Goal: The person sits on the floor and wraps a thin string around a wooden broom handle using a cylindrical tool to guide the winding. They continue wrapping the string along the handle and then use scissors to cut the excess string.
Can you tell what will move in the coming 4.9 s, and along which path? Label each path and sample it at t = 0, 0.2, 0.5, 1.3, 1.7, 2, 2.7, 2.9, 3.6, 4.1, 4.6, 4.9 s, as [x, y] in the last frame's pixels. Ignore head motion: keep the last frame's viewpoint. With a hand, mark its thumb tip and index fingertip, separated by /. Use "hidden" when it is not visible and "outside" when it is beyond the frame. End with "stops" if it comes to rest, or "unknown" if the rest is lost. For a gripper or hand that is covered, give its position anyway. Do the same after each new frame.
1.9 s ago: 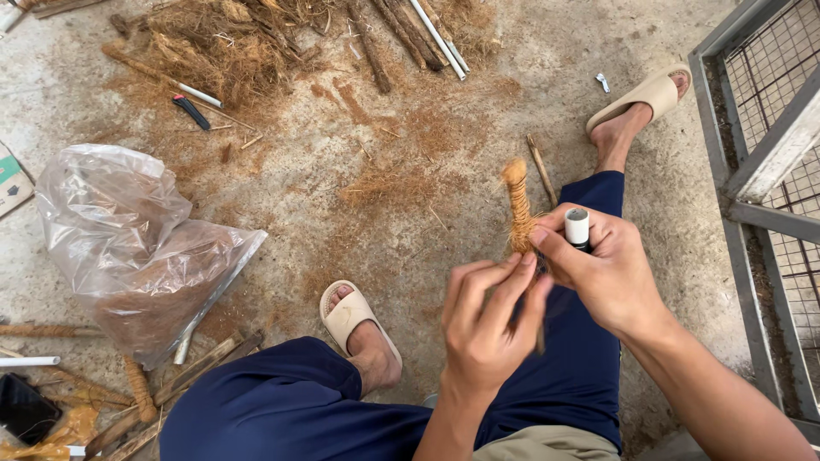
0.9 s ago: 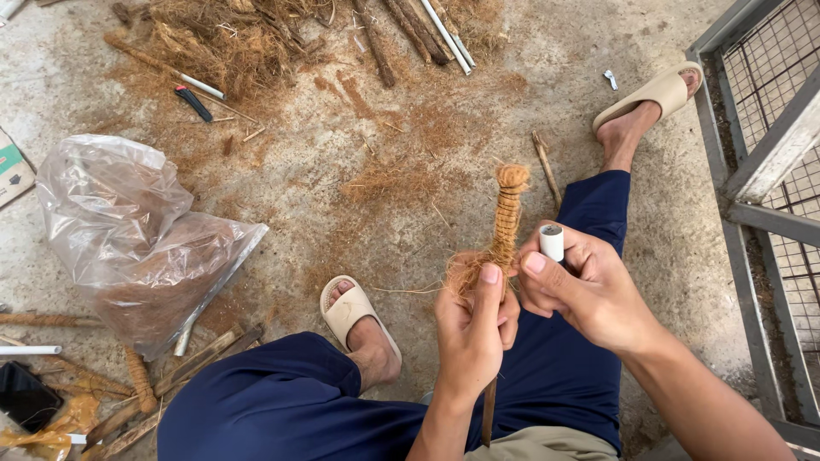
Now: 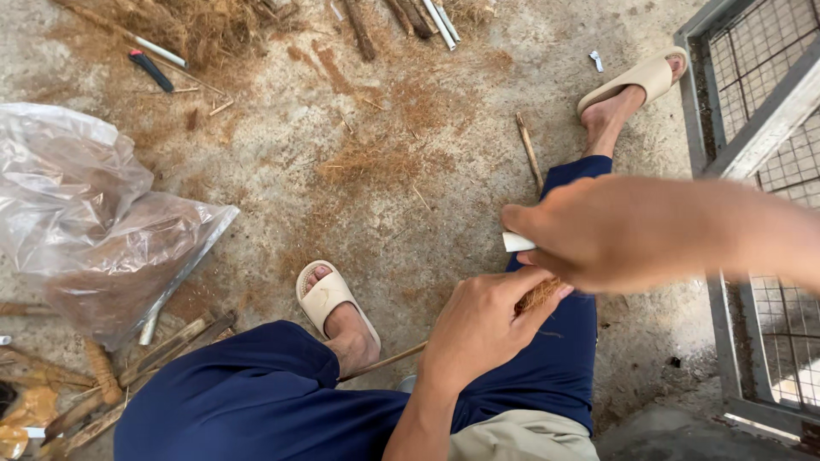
wooden stick wrapped in coconut fiber: [533, 297] [564, 253] [513, 269] [514, 263] [498, 283] [535, 348] [468, 277] [458, 274] [456, 272] [451, 272] [485, 301] [493, 295]
white tube spool with black thread: [520, 242] [507, 291] [597, 377] [636, 328] [620, 235] [545, 213] [519, 329] [516, 332] [521, 358] [522, 322] [486, 282] [481, 284]
left hand: [560, 296]/[555, 279] [554, 292]/[542, 277] [531, 275]/[529, 273] [506, 275]/[521, 258] [480, 297]/[511, 266] [544, 365]/[564, 321] [492, 281]/[482, 222] [481, 277]/[472, 217] [476, 268]/[455, 205] [478, 268]/[455, 203] [508, 305]/[504, 234] [498, 305]/[497, 239]
right hand: [556, 268]/[558, 248] [540, 305]/[524, 267] [562, 343]/[600, 331] [590, 322]/[607, 315] [596, 243]/[602, 257] [522, 234]/[539, 239] [493, 337]/[499, 312] [506, 341]/[507, 316] [514, 361]/[528, 338] [513, 334]/[527, 312] [497, 288]/[486, 270] [498, 300]/[482, 279]

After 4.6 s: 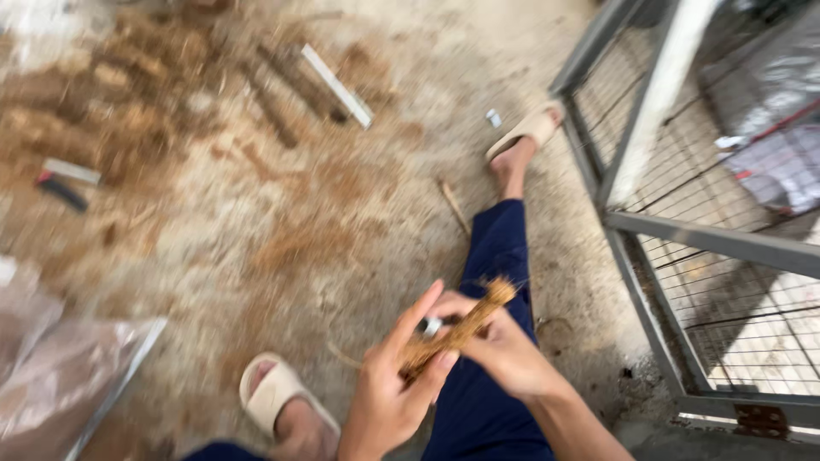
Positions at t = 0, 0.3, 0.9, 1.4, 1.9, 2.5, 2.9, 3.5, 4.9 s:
wooden stick wrapped in coconut fiber: [429, 348] [439, 339] [439, 334] [449, 336] [453, 339] [450, 328] [449, 330] [449, 335] [420, 291]
white tube spool with black thread: [432, 328] [425, 332] [446, 306] [473, 292] [534, 269] [508, 321] [485, 319] [475, 302] [519, 322]
left hand: [452, 347]/[433, 279] [445, 349]/[431, 285] [450, 345]/[435, 286] [456, 348]/[448, 286] [460, 349]/[450, 295] [451, 341]/[444, 310] [454, 337]/[443, 309] [457, 340]/[450, 306] [431, 296]/[426, 278]
right hand: [443, 332]/[430, 316] [445, 343]/[426, 326] [468, 323]/[440, 288] [489, 281]/[469, 271] [546, 261]/[524, 257] [484, 334]/[485, 341] [473, 312]/[460, 321] [470, 315]/[454, 308] [489, 307]/[480, 280]

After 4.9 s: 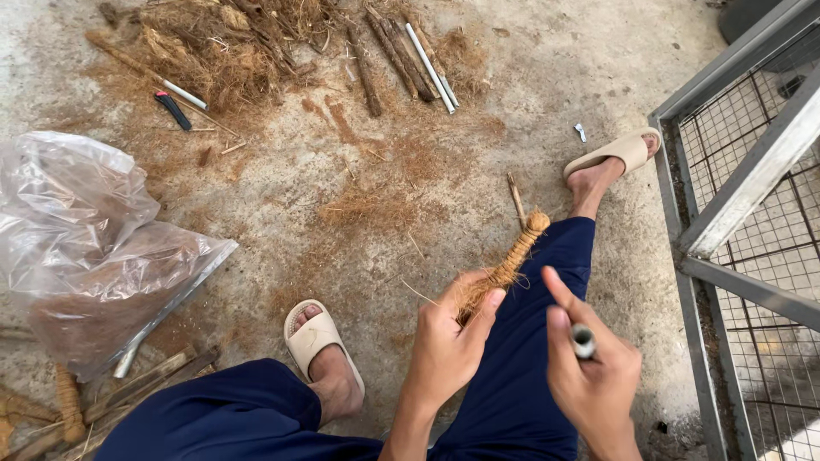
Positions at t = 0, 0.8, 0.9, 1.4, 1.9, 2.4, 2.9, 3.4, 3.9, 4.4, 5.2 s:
wooden stick wrapped in coconut fiber: [487, 287] [481, 285] [478, 276] [503, 295] [484, 267] [484, 264] [484, 264] [490, 263] [475, 252] [466, 242] [410, 269]
white tube spool with black thread: [582, 342] [567, 356] [565, 365] [586, 341] [565, 348] [567, 348] [559, 352] [536, 329] [590, 336] [625, 364] [469, 288]
left hand: [498, 294]/[495, 276] [492, 298]/[497, 261] [483, 301]/[491, 255] [499, 314]/[514, 295] [490, 281]/[490, 269] [496, 283]/[490, 266] [499, 285]/[496, 266] [501, 283]/[494, 264] [485, 273]/[479, 252] [474, 269]/[463, 244] [390, 261]/[390, 255]
right hand: [553, 320]/[549, 291] [524, 327]/[549, 367] [524, 332]/[548, 373] [550, 312]/[563, 354] [525, 322]/[548, 364] [527, 324]/[547, 365] [522, 325]/[542, 362] [514, 308]/[527, 321] [558, 307]/[543, 303] [590, 323]/[565, 321] [466, 276]/[458, 277]

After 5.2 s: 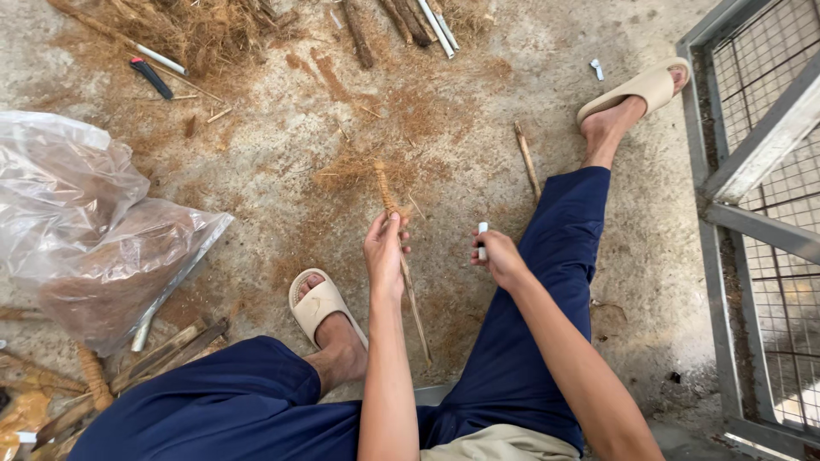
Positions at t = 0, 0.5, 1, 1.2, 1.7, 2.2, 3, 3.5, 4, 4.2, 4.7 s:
wooden stick wrapped in coconut fiber: [398, 243] [411, 226] [394, 228] stops
white tube spool with black thread: [482, 243] [466, 255] [460, 283] [461, 278] hidden hidden hidden hidden hidden hidden hidden
left hand: [396, 216]/[396, 209] [418, 206]/[418, 200] [322, 133]/[310, 110] [300, 16]/[293, 3] [349, 100]/[336, 96] [353, 129]/[345, 106] [329, 142]/[314, 126] [337, 140]/[319, 130] stops
right hand: [478, 232]/[471, 232] [457, 255]/[470, 248] [463, 255]/[472, 244] [453, 248]/[466, 230] [439, 247]/[439, 226] [432, 250]/[441, 213] [429, 261]/[436, 239] [428, 260]/[434, 240] stops

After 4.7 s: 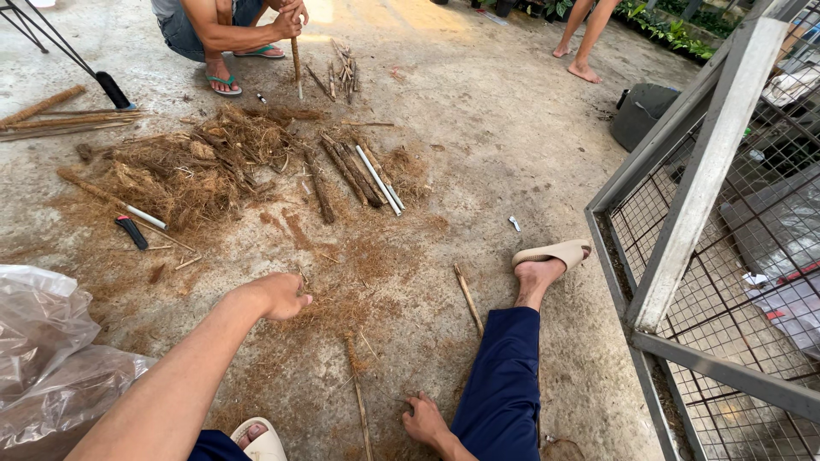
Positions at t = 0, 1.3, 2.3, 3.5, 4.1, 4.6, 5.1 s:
left hand: [312, 302]/[295, 295] [312, 296]/[304, 263] [309, 302]/[301, 279] [292, 286]/[294, 239] unknown
right hand: [402, 411]/[406, 394] [402, 414]/[405, 397] [397, 376]/[409, 391] [425, 366]/[443, 358] [425, 357]/[442, 334] [452, 263]/[465, 239] [484, 151]/[515, 129]

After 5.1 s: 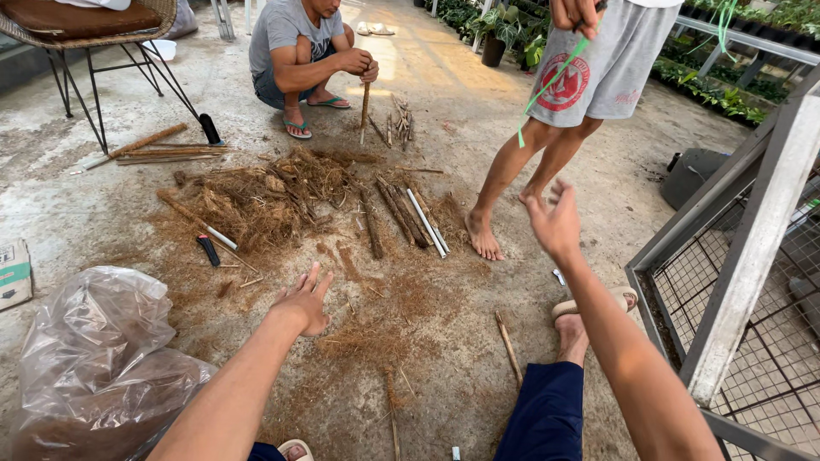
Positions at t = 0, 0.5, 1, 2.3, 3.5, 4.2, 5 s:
wooden stick wrapped in coconut fiber: [393, 417] [393, 417] [393, 417] [393, 417] [393, 417] [393, 417] [395, 446]
black and orange scissors: hidden [630, 79] [630, 79] [661, 69] [463, 335] [427, 318] [496, 418]
left hand: [327, 320]/[331, 273] [328, 326]/[332, 278] [325, 330]/[325, 284] [326, 338]/[325, 293] [442, 338]/[431, 279] [439, 345]/[430, 355] [404, 428]/[384, 427]
right hand: [529, 200]/[561, 181] [588, 101]/[632, 67] [621, 120]/[650, 59] [664, 83]/[657, 109] [498, 331]/[494, 324] [440, 356]/[437, 341] [492, 432]/[483, 437]

